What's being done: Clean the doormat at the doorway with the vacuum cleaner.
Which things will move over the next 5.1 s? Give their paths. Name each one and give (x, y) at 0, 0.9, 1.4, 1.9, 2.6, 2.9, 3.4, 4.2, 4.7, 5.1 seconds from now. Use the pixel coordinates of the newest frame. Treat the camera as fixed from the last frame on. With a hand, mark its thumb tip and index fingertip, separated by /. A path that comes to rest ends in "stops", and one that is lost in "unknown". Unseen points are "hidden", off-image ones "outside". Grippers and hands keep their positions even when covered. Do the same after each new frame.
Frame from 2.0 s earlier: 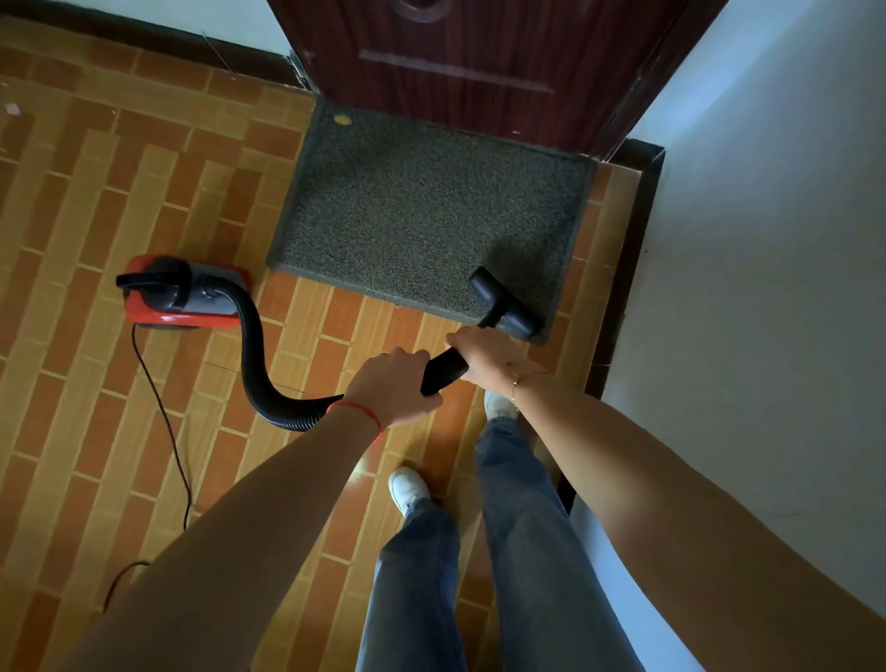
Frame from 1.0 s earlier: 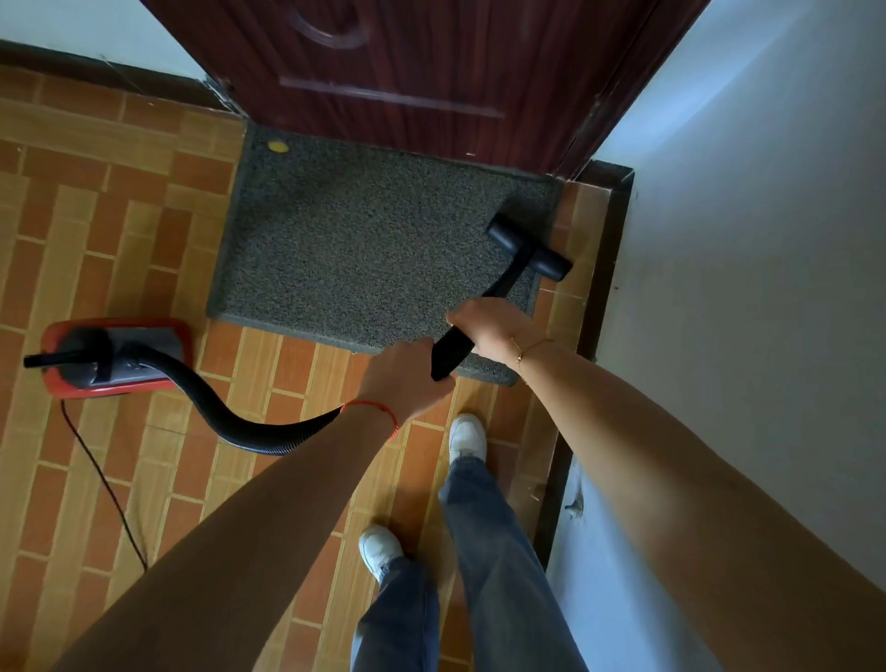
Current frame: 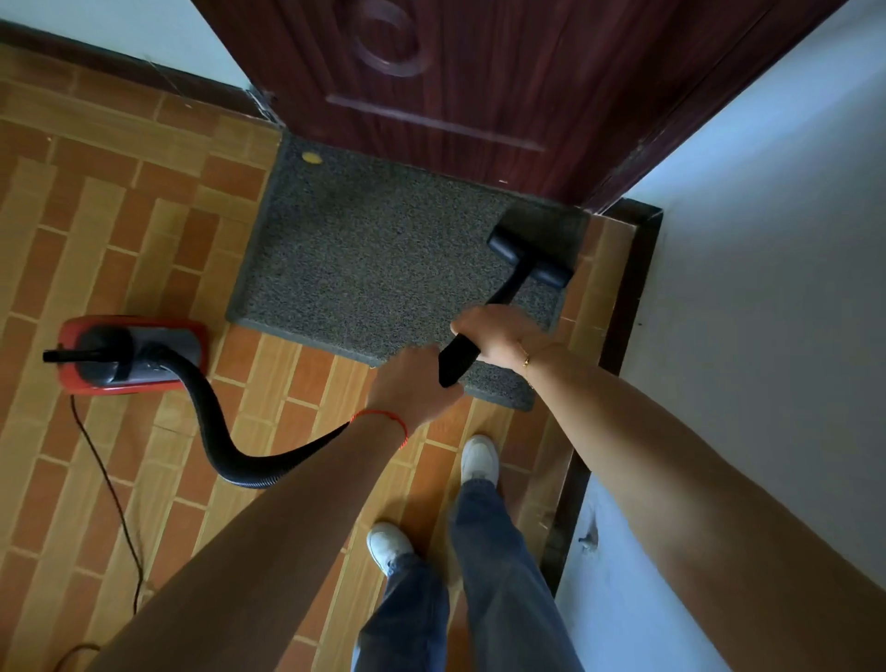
black vacuum hose with floor nozzle: (457, 358) (298, 582) (326, 553) (398, 391) (439, 269) (404, 300) (303, 439) (230, 540) (266, 421) (292, 282)
left hand: (450, 378)/(437, 372) (279, 624)/(268, 622) (309, 593)/(296, 588) (387, 418)/(373, 417) (434, 286)/(420, 286) (402, 318)/(385, 319) (289, 471)/(278, 471) (208, 584)/(199, 576) (247, 452)/(238, 451) (278, 301)/(269, 308)
right hand: (472, 341)/(468, 340) (317, 551)/(316, 548) (347, 521)/(339, 519) (416, 369)/(401, 363) (456, 253)/(444, 252) (425, 282)/(411, 281) (323, 412)/(315, 412) (257, 511)/(247, 507) (291, 394)/(281, 394) (311, 266)/(305, 268)

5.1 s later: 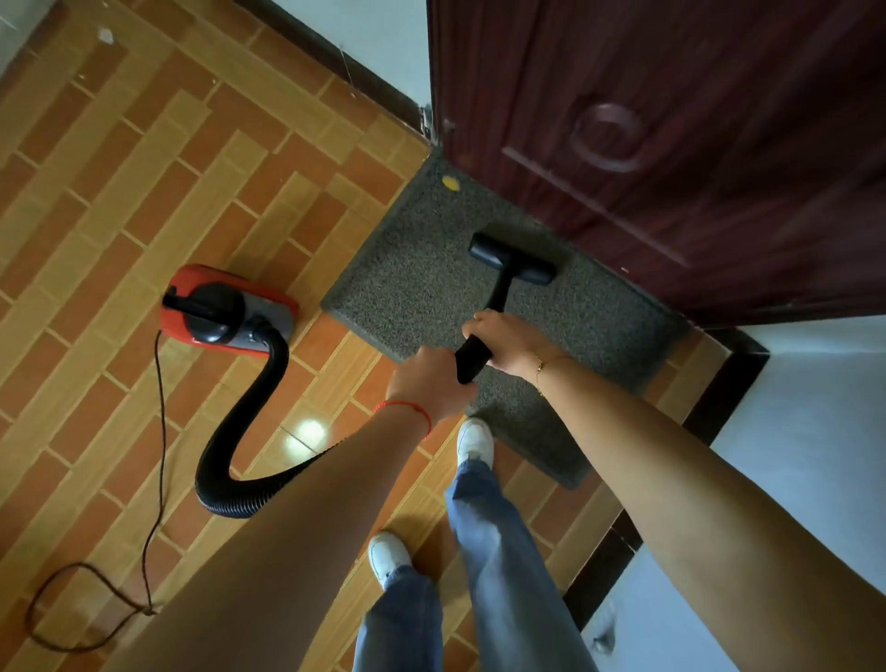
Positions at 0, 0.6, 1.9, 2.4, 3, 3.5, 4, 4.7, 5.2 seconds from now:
black vacuum hose with floor nozzle: (471, 358) (488, 299) (233, 512) (248, 480) (342, 285) (343, 221) (301, 285) (185, 470) (172, 479)
left hand: (463, 379)/(450, 380) (481, 320)/(471, 319) (209, 548)/(201, 545) (226, 510)/(218, 502) (329, 300)/(319, 300) (331, 234)/(321, 228) (284, 301)/(273, 297) (158, 498)/(152, 483) (139, 508)/(135, 494)
right hand: (485, 343)/(477, 342) (500, 285)/(492, 287) (264, 488)/(251, 479) (281, 452)/(263, 442) (361, 271)/(353, 270) (357, 207)/(354, 209) (322, 265)/(314, 270) (218, 445)/(208, 441) (206, 457)/(199, 453)

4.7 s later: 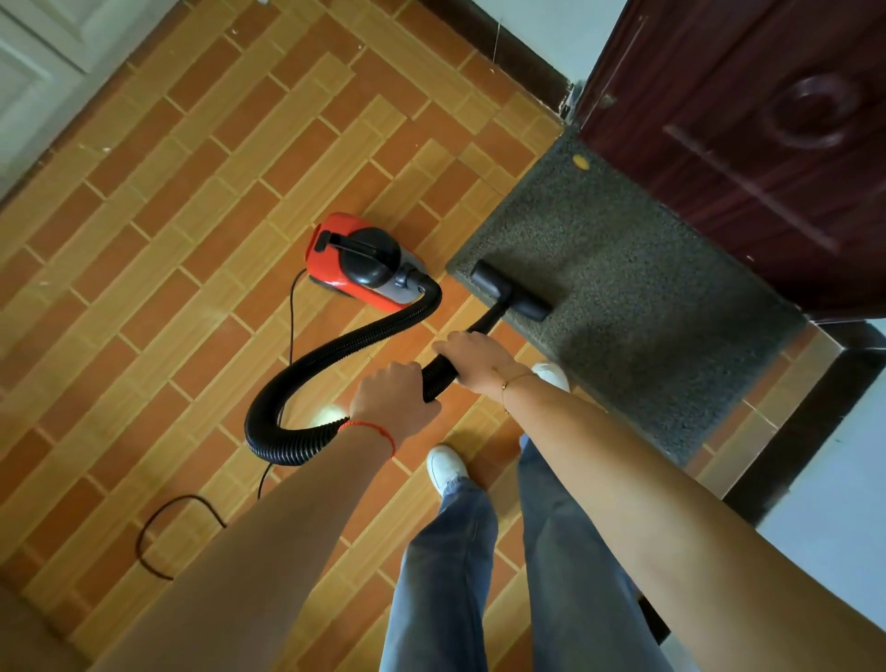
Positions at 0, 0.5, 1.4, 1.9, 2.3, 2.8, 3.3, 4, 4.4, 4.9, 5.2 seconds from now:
black vacuum hose with floor nozzle: (438, 376) (430, 381) (631, 230) (679, 195) (658, 243) (587, 373) (529, 461) (637, 429) (737, 359) (809, 305) (816, 309)
left hand: (428, 394)/(415, 383) (416, 400)/(406, 389) (625, 239)/(617, 239) (679, 203)/(668, 201) (656, 252)/(643, 251) (581, 391)/(569, 381) (523, 483)/(511, 464) (636, 447)/(620, 428) (745, 375)/(727, 364) (821, 317)/(802, 308) (832, 320)/(811, 310)
right hand: (460, 358)/(446, 355) (451, 367)/(441, 364) (634, 223)/(630, 224) (682, 191)/(677, 194) (658, 238)/(661, 240) (588, 365)/(592, 368) (541, 447)/(539, 444) (637, 414)/(639, 414) (734, 351)/(730, 349) (801, 298)/(796, 295) (807, 301)/(805, 299)

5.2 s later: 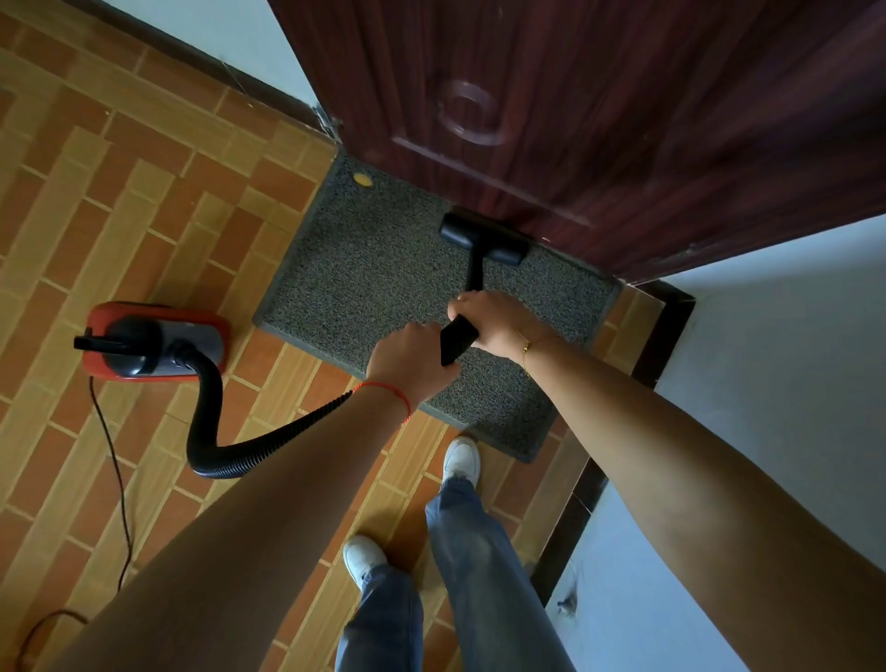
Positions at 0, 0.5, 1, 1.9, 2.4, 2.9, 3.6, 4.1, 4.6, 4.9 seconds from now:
black vacuum hose with floor nozzle: (457, 338) (409, 445) (334, 588) (446, 514) (537, 397) (557, 386) (434, 526) (312, 602) (220, 592) (221, 554)
left hand: (448, 356)/(437, 346) (395, 472)/(383, 455) (311, 626)/(305, 596) (430, 544)/(420, 525) (533, 419)/(519, 402) (556, 407)/(538, 392) (419, 560)/(409, 541) (280, 645)/(276, 625) (185, 640)/(183, 615) (189, 596)/(184, 580)
right hand: (464, 324)/(463, 322) (417, 432)/(422, 431) (350, 564)/(356, 566) (456, 491)/(458, 493) (546, 384)/(546, 384) (561, 372)/(562, 374) (441, 508)/(450, 512) (333, 578)/(337, 577) (244, 564)/(246, 566) (249, 527)/(242, 523)

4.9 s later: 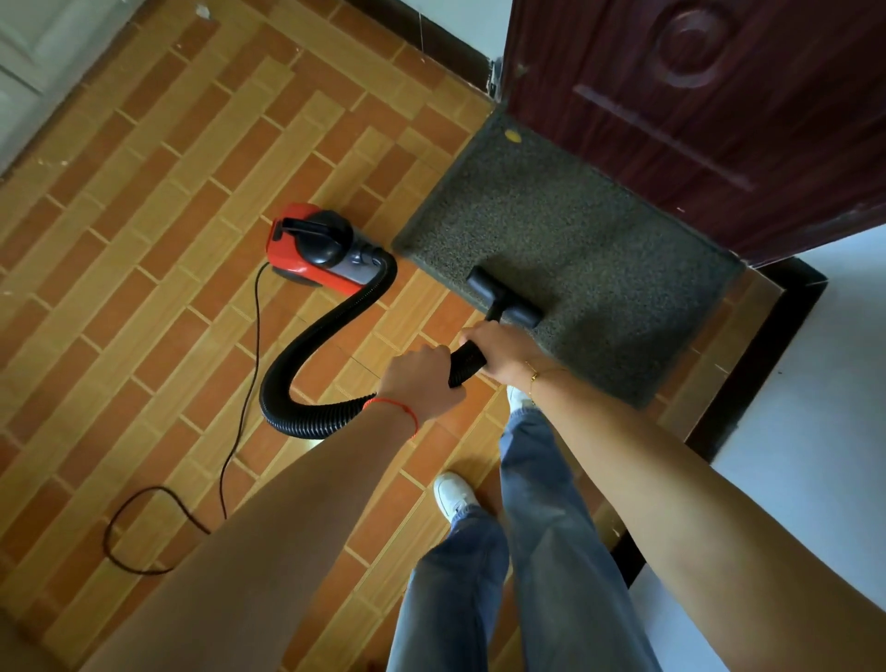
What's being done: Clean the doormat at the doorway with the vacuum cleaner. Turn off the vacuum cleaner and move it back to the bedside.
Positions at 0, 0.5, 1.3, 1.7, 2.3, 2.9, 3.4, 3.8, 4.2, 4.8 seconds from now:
black vacuum hose with floor nozzle: (467, 362) (514, 255) (534, 145) (443, 189) (346, 183) (335, 121) (353, 87) (358, 77) (324, 90) (312, 97)
left hand: (454, 379)/(442, 370) (508, 265)/(495, 262) (521, 150)/(514, 145) (420, 189)/(415, 182) (291, 154)/(298, 134) (240, 82)/(236, 51) (258, 88)/(239, 86) (282, 135)/(273, 139) (299, 148)/(291, 148) (281, 143)/(285, 130)
right hand: (482, 350)/(471, 350) (528, 244)/(519, 247) (543, 148)/(540, 151) (451, 194)/(455, 197) (376, 218)/(380, 211) (375, 197)/(379, 187) (380, 169)/(388, 165) (348, 125)/(382, 132) (281, 155)/(348, 113) (305, 156)/(343, 125)

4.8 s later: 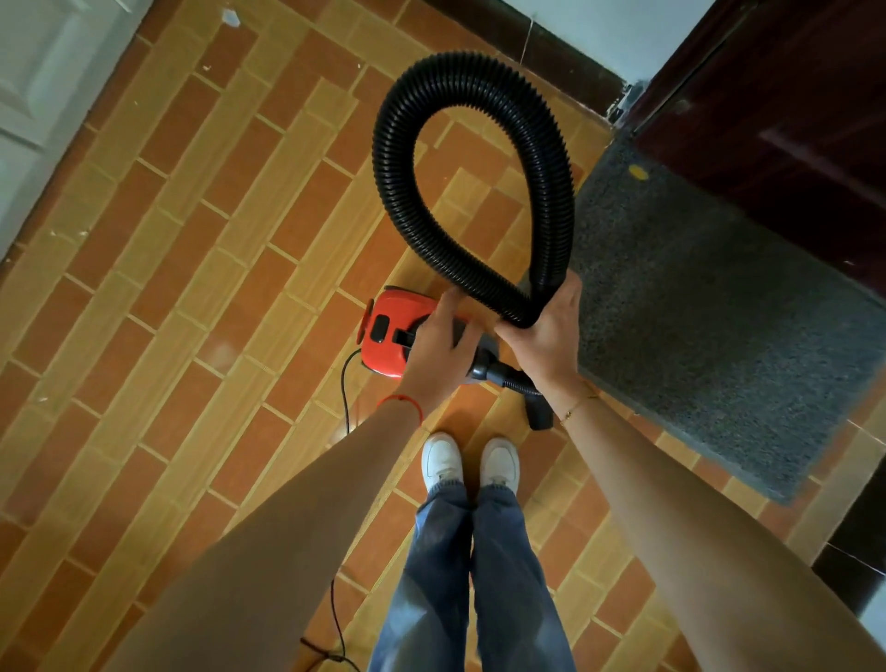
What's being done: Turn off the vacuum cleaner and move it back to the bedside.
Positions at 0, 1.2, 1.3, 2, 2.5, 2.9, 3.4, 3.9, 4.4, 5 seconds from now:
red vacuum cleaner body: (418, 337) (418, 337) (418, 337) (428, 346) (429, 381) (414, 460) (293, 577) outside outside outside
black vacuum hose with floor nozzle: (505, 236) (479, 234) (482, 235) (506, 227) (545, 125) hidden hidden hidden hidden hidden
left hand: (474, 314)/(469, 285) (390, 367)/(382, 319) (395, 361)/(385, 321) (440, 351)/(440, 338) (451, 392)/(442, 363) (428, 508)/(414, 454) outside/(203, 654) outside outside outside
right hand: (498, 319)/(550, 274) (469, 292)/(507, 252) (470, 292)/(509, 250) (498, 294)/(539, 240) (559, 285)/(620, 185) unknown

